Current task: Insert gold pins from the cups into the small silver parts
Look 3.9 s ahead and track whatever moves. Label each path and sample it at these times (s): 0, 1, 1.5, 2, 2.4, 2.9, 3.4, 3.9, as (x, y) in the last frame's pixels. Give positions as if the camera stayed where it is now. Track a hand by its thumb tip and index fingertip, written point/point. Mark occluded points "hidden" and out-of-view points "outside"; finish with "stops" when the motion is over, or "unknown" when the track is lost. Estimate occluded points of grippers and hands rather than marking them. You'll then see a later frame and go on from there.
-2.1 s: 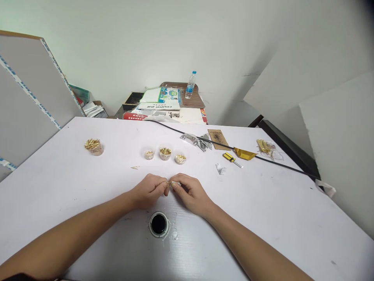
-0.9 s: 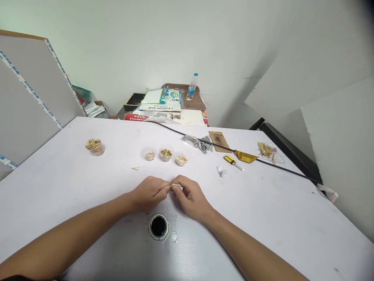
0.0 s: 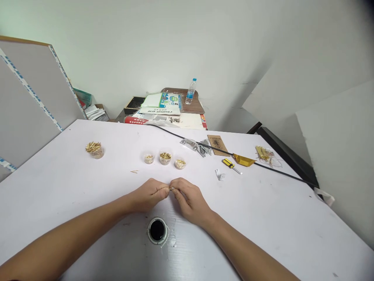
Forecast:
small silver part: (173, 189) (176, 187) (177, 189) (178, 192) (178, 191) (180, 182) (185, 181) (182, 184)
left hand: (168, 191)/(156, 196) (168, 188)/(171, 185) (166, 187)/(171, 188) (181, 159)/(182, 159) (182, 159)/(183, 160) (174, 178)/(173, 178) (164, 182)/(167, 184) (164, 182)/(171, 179)
right hand: (174, 190)/(170, 195) (173, 187)/(171, 192) (174, 189)/(176, 195) (174, 191)/(176, 198) (175, 191)/(176, 198) (176, 182)/(173, 184) (181, 180)/(182, 188) (178, 183)/(178, 190)

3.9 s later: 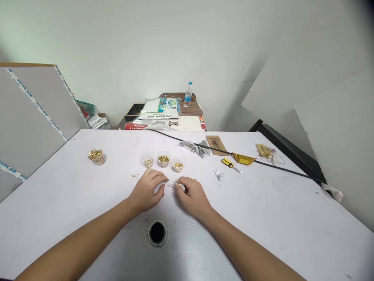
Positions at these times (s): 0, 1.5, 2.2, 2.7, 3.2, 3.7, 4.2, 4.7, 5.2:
left hand: (163, 184)/(169, 181) (172, 184)/(171, 182) (170, 182)/(169, 182) (171, 185)/(170, 184) (170, 185)/(171, 184) (174, 188)/(174, 183) (172, 185)/(168, 186) stops
right hand: (177, 185)/(177, 191) (173, 184)/(170, 188) (173, 182)/(170, 183) (172, 185)/(168, 188) (171, 187)/(168, 190) (173, 184)/(174, 190) (171, 186)/(168, 189) (172, 184)/(169, 190) (173, 184)/(173, 193)

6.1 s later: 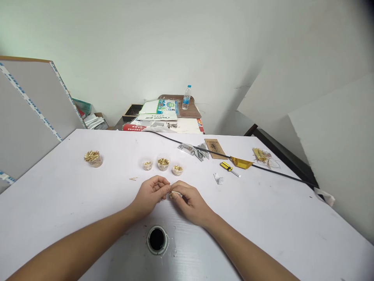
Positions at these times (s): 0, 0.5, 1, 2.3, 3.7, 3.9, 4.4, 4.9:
left hand: (170, 185)/(168, 187) (162, 196)/(167, 200) (162, 197)/(165, 202) (171, 194)/(167, 205) (168, 197)/(159, 203) (169, 197)/(160, 204) (169, 195)/(160, 203) (169, 196)/(163, 207)
right hand: (172, 192)/(168, 200) (173, 194)/(177, 204) (172, 194)/(177, 204) (176, 190)/(175, 199) (175, 195)/(180, 203) (174, 193)/(180, 204) (175, 192)/(176, 202) (175, 193)/(177, 203)

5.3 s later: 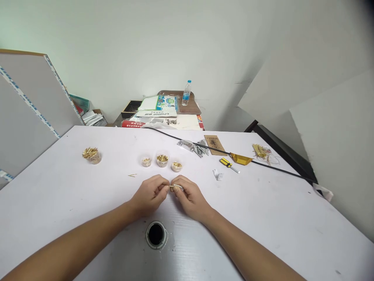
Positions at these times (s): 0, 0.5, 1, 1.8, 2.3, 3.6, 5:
small silver part: (178, 187) (172, 186) (170, 188) (168, 189) (170, 192) (172, 190) (179, 184)
thin gold pin: (169, 186) (135, 174) (132, 175) stops
small clear cup of gold pins: (162, 160) (162, 160) (162, 160) (162, 160) (162, 160) (162, 160) (155, 193)
left hand: (167, 187)/(167, 192) (133, 174)/(137, 175) (128, 175)/(132, 173) (121, 164)/(125, 162) (152, 151)/(153, 154) (164, 167)/(167, 148) (145, 200)/(161, 197)
right hand: (174, 187)/(172, 194) (170, 186)/(165, 190) (168, 188)/(164, 193) (166, 190)/(161, 187) (167, 194)/(166, 194) (171, 193)/(168, 191) (176, 185)/(175, 184)

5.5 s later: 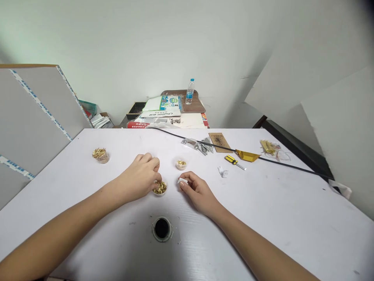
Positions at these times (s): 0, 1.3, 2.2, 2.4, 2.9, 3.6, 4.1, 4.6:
small clear cup of gold pins: (160, 188) (166, 164) stops
left hand: (158, 186)/(160, 184) (167, 158)/(167, 159) (172, 164)/(173, 164) (173, 177)/(172, 178) (173, 180)/(174, 180) (171, 180)/(172, 181) (170, 181)/(173, 177) (174, 187)/(175, 187)

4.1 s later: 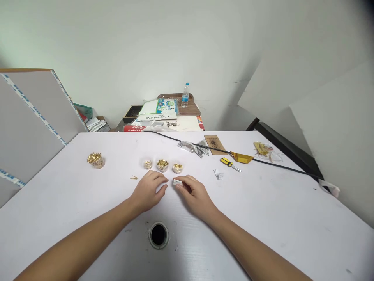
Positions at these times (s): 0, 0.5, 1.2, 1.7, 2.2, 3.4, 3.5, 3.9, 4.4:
small silver part: (177, 183) (176, 191) (174, 192) (180, 212) (177, 199) (177, 201) (177, 202) (177, 196) (178, 195)
left hand: (166, 185)/(170, 181) (170, 191)/(171, 191) (176, 195)/(176, 197) (178, 214)/(180, 220) (177, 206)/(177, 207) (178, 198)/(177, 207) (177, 198)/(179, 206) (173, 187)/(177, 199) (177, 195)/(173, 200)
right hand: (176, 185)/(172, 181) (173, 192)/(174, 193) (176, 193)/(177, 197) (184, 218)/(187, 210) (177, 205)/(181, 200) (178, 206)/(172, 197) (177, 207)/(169, 197) (176, 201)/(174, 195) (177, 197)/(180, 202)

